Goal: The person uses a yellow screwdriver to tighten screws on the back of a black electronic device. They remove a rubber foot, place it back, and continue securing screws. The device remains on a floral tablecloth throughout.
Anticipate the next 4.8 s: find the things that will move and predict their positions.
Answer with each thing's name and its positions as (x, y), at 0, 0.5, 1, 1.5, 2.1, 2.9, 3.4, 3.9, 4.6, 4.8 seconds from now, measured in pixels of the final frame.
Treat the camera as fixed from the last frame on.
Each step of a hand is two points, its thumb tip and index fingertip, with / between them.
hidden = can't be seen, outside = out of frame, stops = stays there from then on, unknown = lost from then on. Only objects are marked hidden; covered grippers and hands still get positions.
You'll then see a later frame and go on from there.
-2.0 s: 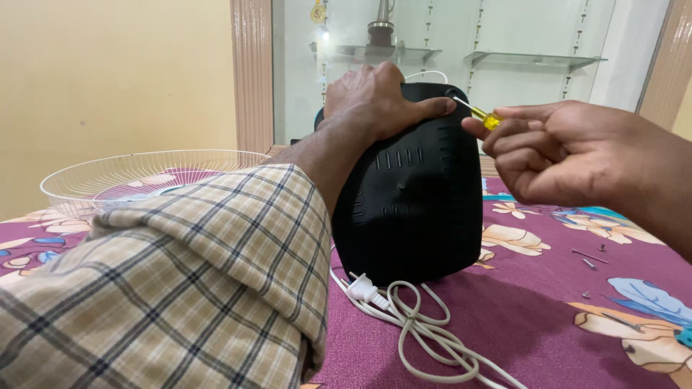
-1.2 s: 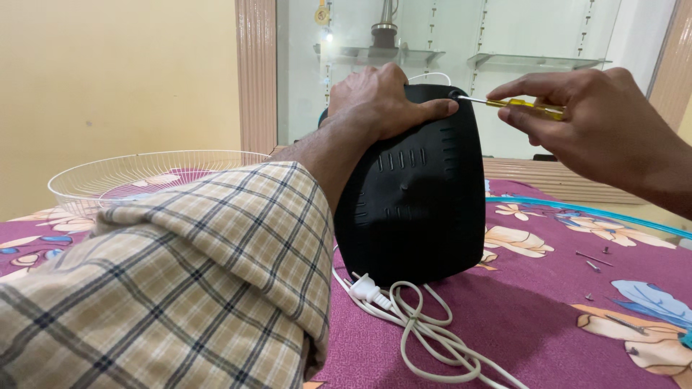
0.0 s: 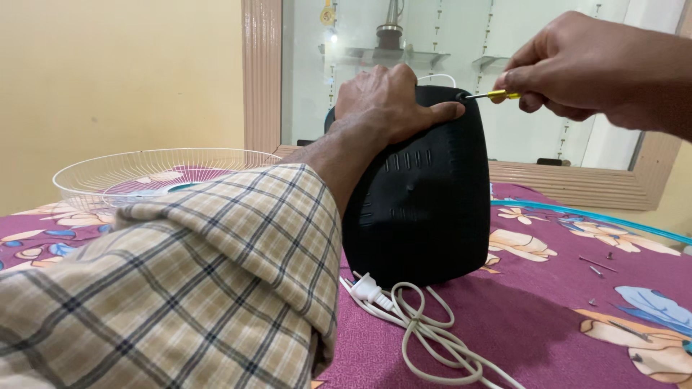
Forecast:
yellow screwdriver: (508, 94) (494, 113) (506, 110) (521, 101) (510, 91) (489, 108) (522, 113) (519, 106) (506, 88) (495, 87)
right hand: (495, 78)/(503, 92) (514, 108)/(482, 120) (515, 113)/(517, 118) (504, 113)/(511, 98) (503, 95)/(511, 87) (510, 105)/(475, 109) (523, 99)/(511, 118) (504, 115)/(502, 102) (503, 93)/(510, 84) (496, 82)/(509, 74)

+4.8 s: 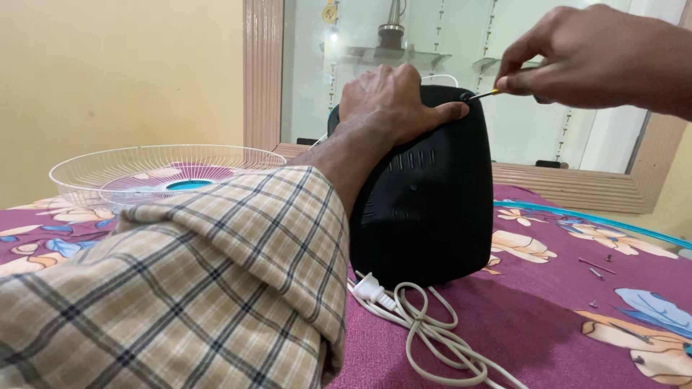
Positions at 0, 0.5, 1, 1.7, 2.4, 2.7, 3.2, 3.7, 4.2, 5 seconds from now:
yellow screwdriver: (504, 89) (511, 113) (508, 113) (536, 107) (507, 92) (503, 97) (496, 118) (513, 141) (562, 210) (538, 258)
left hand: (470, 119)/(410, 106) (470, 117)/(409, 107) (472, 119)/(414, 105) (474, 121)/(415, 107) (469, 119)/(412, 109) (472, 118)/(412, 105) (468, 117)/(410, 109) (471, 118)/(410, 107) (468, 115)/(411, 105) (464, 118)/(419, 85)
right hand: (506, 83)/(518, 76) (520, 92)/(502, 113) (530, 105)/(492, 115) (523, 117)/(521, 105) (511, 96)/(521, 86) (506, 88)/(515, 97) (518, 112)/(481, 118) (535, 134)/(500, 146) (565, 193)/(547, 217) (530, 259)/(532, 270)

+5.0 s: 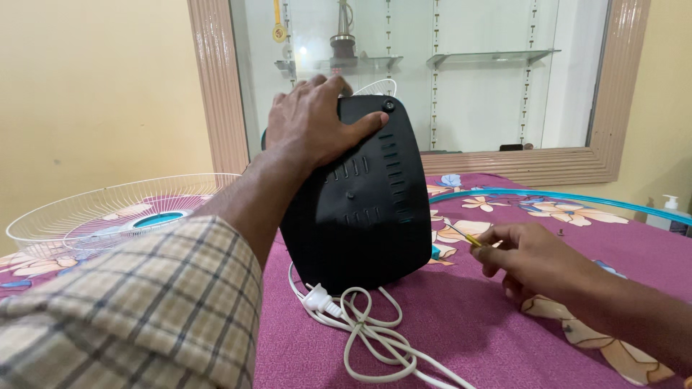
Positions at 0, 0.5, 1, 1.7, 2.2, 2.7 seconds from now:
yellow screwdriver: (479, 245) (503, 283) (505, 291) (505, 291) (505, 291) hidden
left hand: (385, 124)/(344, 97) (478, 203)/(481, 166) (479, 206)/(477, 190) (488, 246)/(484, 219) (541, 254)/(545, 227) (543, 278)/(545, 278)
right hand: (470, 247)/(476, 257) (477, 263)/(492, 258) (516, 240)/(514, 243) (558, 237)/(558, 238) (633, 228)/(632, 227) (655, 208)/(642, 218)

